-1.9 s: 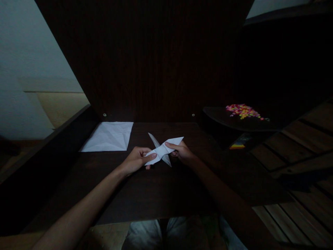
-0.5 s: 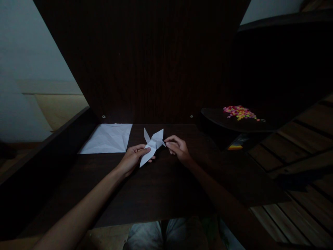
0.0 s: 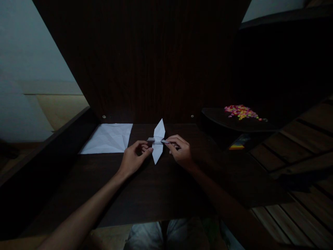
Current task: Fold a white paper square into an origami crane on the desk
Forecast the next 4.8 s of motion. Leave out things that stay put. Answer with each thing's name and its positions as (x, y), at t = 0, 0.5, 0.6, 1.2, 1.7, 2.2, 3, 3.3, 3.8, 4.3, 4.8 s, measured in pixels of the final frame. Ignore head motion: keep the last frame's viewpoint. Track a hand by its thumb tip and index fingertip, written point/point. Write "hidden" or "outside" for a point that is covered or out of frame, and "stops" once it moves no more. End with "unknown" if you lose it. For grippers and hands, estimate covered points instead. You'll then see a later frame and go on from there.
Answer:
white origami crane: (158, 141) (159, 149) (160, 149) (159, 152) (160, 152) (155, 151) (158, 151) (155, 153) (155, 149) (159, 155) (159, 155)
left hand: (153, 150)/(149, 145) (150, 151)/(152, 149) (150, 152)/(152, 151) (151, 153)/(151, 154) (153, 154)/(154, 153) (149, 152)/(152, 152) (150, 154)/(154, 151) (148, 152)/(151, 154) (149, 148)/(148, 151) (153, 152)/(154, 151) (157, 158)/(156, 162)
right hand: (166, 144)/(165, 143) (168, 146)/(165, 149) (169, 146)/(166, 149) (167, 147)/(166, 150) (167, 147)/(166, 149) (163, 150)/(162, 150) (167, 150)/(162, 152) (166, 151)/(160, 154) (169, 145)/(167, 146) (161, 148)/(162, 151) (161, 149)/(164, 156)

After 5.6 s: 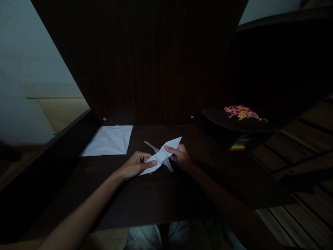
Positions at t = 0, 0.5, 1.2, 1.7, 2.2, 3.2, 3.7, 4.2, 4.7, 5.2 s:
white origami crane: (161, 156) (158, 153) (152, 149) (169, 138) (172, 142) (157, 151) (156, 151) (160, 157) (184, 132) (186, 126)
left hand: (158, 163)/(155, 168) (156, 158)/(155, 162) (154, 153)/(155, 154) (143, 139)/(151, 153) (150, 147)/(151, 151) (150, 151)/(152, 150) (150, 151)/(152, 150) (147, 147)/(150, 142) (149, 148)/(152, 148) (149, 149)/(152, 149)
right hand: (165, 147)/(168, 155) (170, 140)/(171, 151) (164, 146)/(164, 148) (178, 135)/(178, 140) (181, 138)/(181, 140) (170, 154)/(168, 152) (168, 159)/(166, 148) (169, 152)/(169, 154) (192, 130)/(191, 133) (192, 125)/(190, 127)

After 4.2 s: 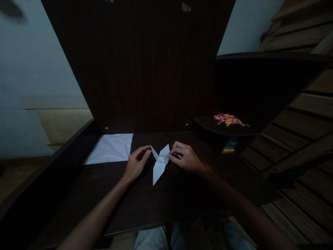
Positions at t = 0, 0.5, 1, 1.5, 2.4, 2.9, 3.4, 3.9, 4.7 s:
white origami crane: (162, 160) (182, 138) (182, 132) stops
left hand: (149, 152)/(151, 148) (150, 153)/(153, 154) (151, 154)/(153, 155) (151, 155)/(153, 156) (150, 154)/(153, 156) (131, 148)/(129, 145) (130, 151)/(123, 152) (130, 151)/(124, 153) (126, 151)/(124, 154)
right hand: (169, 156)/(169, 157) (188, 136)/(187, 139) (187, 131)/(186, 133) (184, 135)/(187, 134) (186, 135)/(189, 134) (173, 149)/(176, 155) (169, 153)/(171, 158) stops

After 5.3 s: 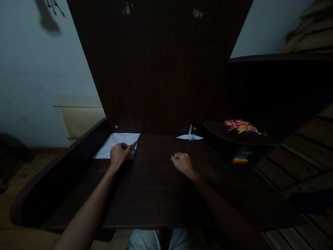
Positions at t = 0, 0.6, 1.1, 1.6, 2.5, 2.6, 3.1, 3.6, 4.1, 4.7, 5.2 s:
white paper square: (119, 144) (121, 144) (159, 155) (167, 152) (159, 163) (159, 165) (164, 157) (165, 156) (169, 162) (164, 176) (161, 164)
left hand: (129, 147)/(129, 149) (134, 144)/(135, 144) (172, 186)/(172, 175) (148, 149)/(146, 145) (154, 155)/(153, 153) (156, 158)/(155, 154) (157, 161)/(156, 154) (156, 159)/(156, 154) (148, 154)/(152, 154) (161, 177)/(162, 178) (159, 168)/(158, 169)
right hand: (172, 156)/(175, 163) (170, 153)/(173, 159) (170, 156)/(169, 153) (181, 149)/(179, 147) (174, 153)/(166, 157) (168, 162)/(165, 159) (171, 158)/(173, 146) (172, 157)/(171, 155) (176, 154)/(174, 155) (167, 168)/(164, 158) (174, 152)/(174, 154)

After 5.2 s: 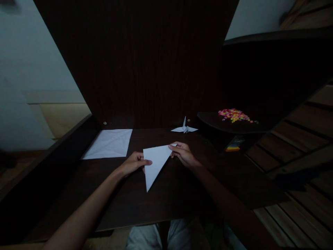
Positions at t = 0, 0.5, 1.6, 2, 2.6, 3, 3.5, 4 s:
white paper square: (155, 160) (160, 155) (156, 150) (155, 154) (153, 157) (153, 157) (156, 153) (156, 155)
left hand: (153, 164)/(152, 165) (157, 157)/(157, 162) (150, 151)/(147, 143) (158, 164)/(159, 161) (160, 160)/(160, 166) (162, 164)/(161, 167) (158, 154)/(160, 160) (154, 152)/(156, 158)
right hand: (168, 146)/(168, 147) (159, 156)/(159, 153) (162, 155)/(162, 143) (164, 151)/(165, 145) (161, 150)/(164, 161) (165, 147)/(166, 160) (163, 148)/(164, 161) (161, 150)/(164, 161)

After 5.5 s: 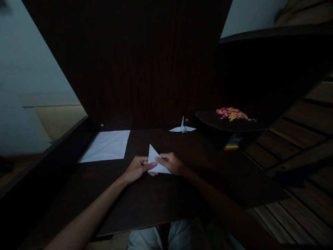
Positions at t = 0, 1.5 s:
white paper square: (156, 162) (148, 158)
left hand: (158, 165)/(159, 167) (140, 146)/(143, 150)

